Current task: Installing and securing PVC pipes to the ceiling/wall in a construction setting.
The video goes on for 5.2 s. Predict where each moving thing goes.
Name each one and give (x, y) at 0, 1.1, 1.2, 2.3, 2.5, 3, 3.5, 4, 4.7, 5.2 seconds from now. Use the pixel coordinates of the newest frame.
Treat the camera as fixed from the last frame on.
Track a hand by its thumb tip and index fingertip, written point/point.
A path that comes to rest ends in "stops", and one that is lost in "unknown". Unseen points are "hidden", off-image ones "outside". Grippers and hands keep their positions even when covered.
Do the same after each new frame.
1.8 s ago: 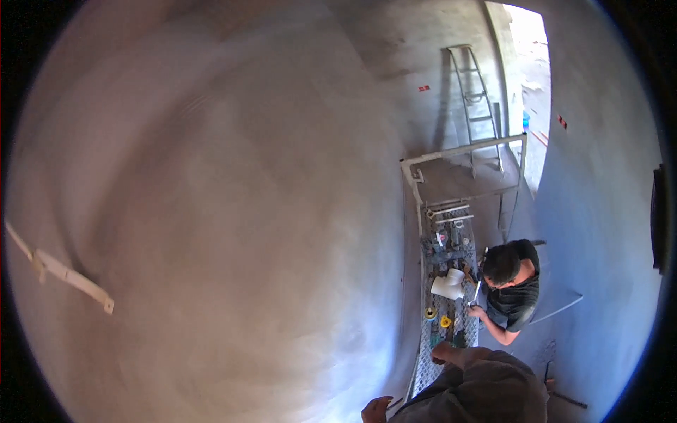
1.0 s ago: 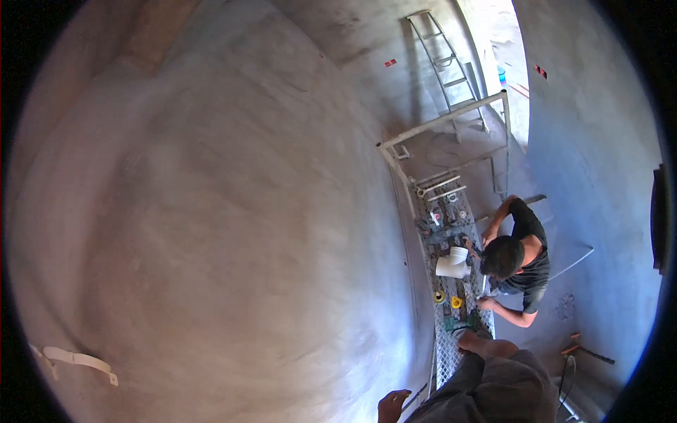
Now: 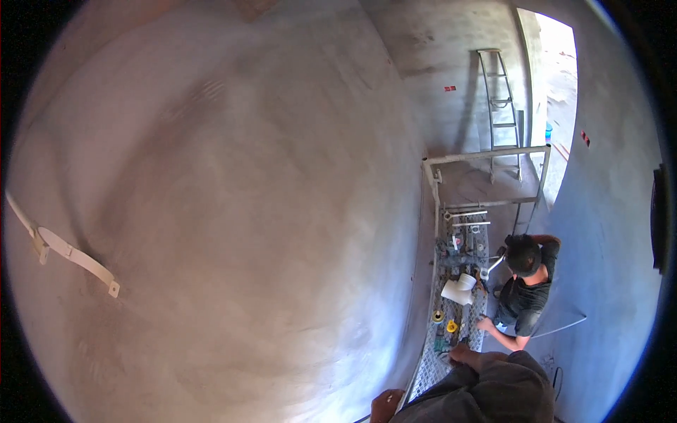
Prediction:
right hand: (447, 356)/(450, 358) (447, 360)/(448, 357) (448, 361)/(447, 357) (443, 350)/(446, 354) (446, 356)/(445, 361) (441, 356)/(444, 358) (434, 360)/(440, 362) (446, 364)/(448, 366) (443, 359)/(447, 363) (448, 358)/(448, 359)

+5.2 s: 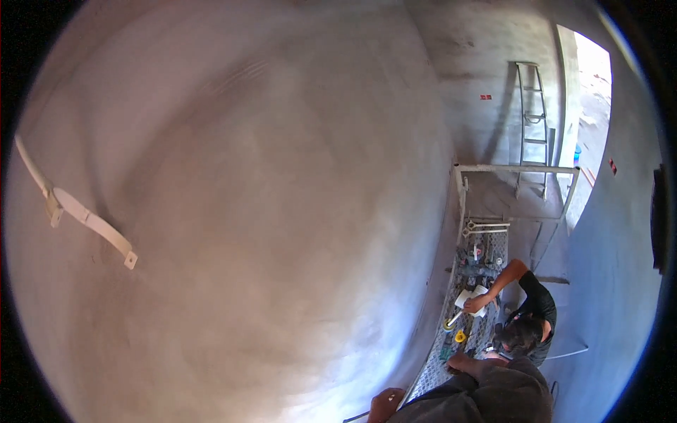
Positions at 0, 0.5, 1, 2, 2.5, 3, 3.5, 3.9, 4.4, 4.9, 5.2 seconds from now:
left hand: (403, 396)/(404, 392) (397, 403)/(397, 400) (395, 404)/(396, 404) (385, 412)/(385, 412) (393, 407)/(393, 406) stops
right hand: (446, 368)/(446, 370) (438, 369)/(442, 369) (449, 363)/(453, 363) (437, 371)/(439, 376) (457, 372)/(458, 375) (465, 377)/(466, 377) (464, 377)/(465, 377) (463, 373)/(465, 374) (461, 372)/(463, 374) (457, 376)/(460, 375) (459, 378)/(461, 377)

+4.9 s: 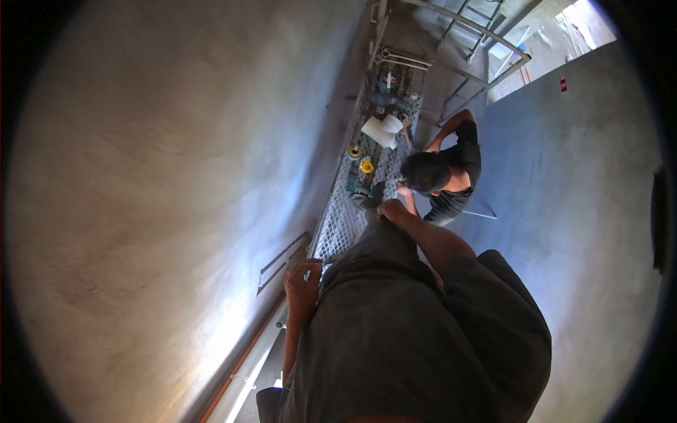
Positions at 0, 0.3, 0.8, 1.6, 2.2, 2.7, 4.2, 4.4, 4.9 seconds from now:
left hand: (317, 266)/(318, 266) (318, 265)/(320, 264) (321, 264)/(321, 265) (322, 267)/(321, 267) (320, 267)/(320, 268) (320, 266)/(320, 267) (360, 280)/(362, 281) (363, 278)/(365, 279) (357, 279)/(358, 278)
right hand: (378, 216)/(382, 214) (380, 217)/(382, 217) (377, 212)/(380, 214) (380, 216)/(383, 218) (383, 215)/(385, 218) (379, 214)/(379, 221) (355, 164)/(369, 146) (353, 161)/(363, 151) (350, 165)/(356, 151)

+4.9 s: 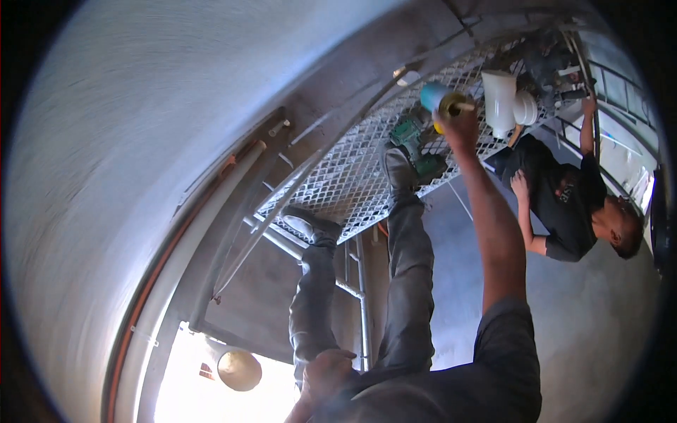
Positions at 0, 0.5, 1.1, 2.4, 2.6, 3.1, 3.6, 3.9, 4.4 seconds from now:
glue can with gold top: (444, 103) outside hidden hidden hidden outside hidden hidden hidden
small brush with wooden handle: (463, 107) outside hidden hidden hidden outside hidden hidden hidden
left hand: (345, 367)/(346, 361) outside unknown
right hand: (435, 112)/(459, 98) outside unknown

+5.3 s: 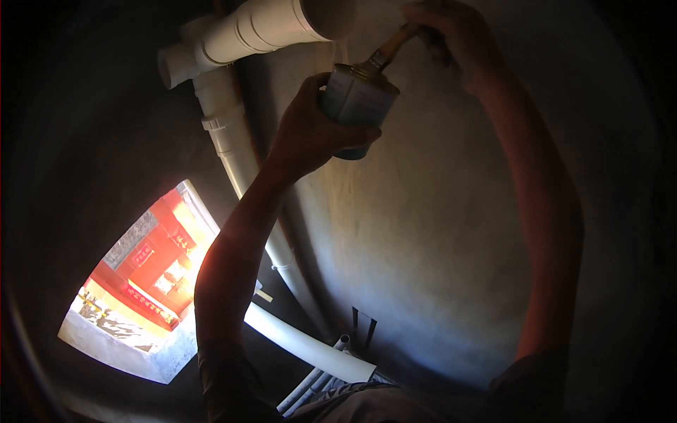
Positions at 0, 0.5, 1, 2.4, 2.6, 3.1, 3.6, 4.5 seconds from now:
glue can with gold top: (358, 109) (346, 85) (313, 116) (301, 141) (302, 142) (298, 142) (312, 140) (334, 139)
small brush with wooden handle: (389, 49) outside outside outside (354, 10) (367, 20) (380, 32) (359, 98)
left hand: (376, 135)/(335, 80) (364, 107)/(322, 61) (324, 138)/(294, 88) (311, 161)/(284, 115) (312, 163)/(284, 116) (309, 164)/(280, 116) (319, 171)/(294, 112) (340, 171)/(316, 109)
right hand: (410, 8)/(418, 24) outside outside outside outside/(381, 6) outside (421, 2)/(418, 15) (369, 69)/(371, 80)

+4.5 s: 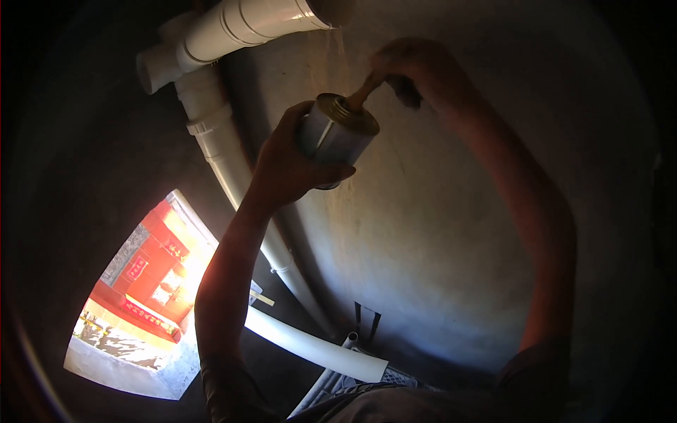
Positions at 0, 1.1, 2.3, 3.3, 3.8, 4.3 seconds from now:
glue can with gold top: (337, 136) (311, 100) (295, 125) (322, 215) (349, 286) (346, 329)
small brush with wooden handle: (366, 90) outside outside (380, 103) (365, 269) (359, 317)
left hand: (347, 171)/(314, 105) (327, 123)/(287, 74) (309, 150)/(271, 98) (330, 245)/(304, 191) (351, 308)/(335, 271) (351, 344)/(336, 319)
right hand: (376, 58)/(377, 71) outside outside (430, 96)/(424, 98) (365, 268)/(365, 266) (359, 317)/(359, 315)

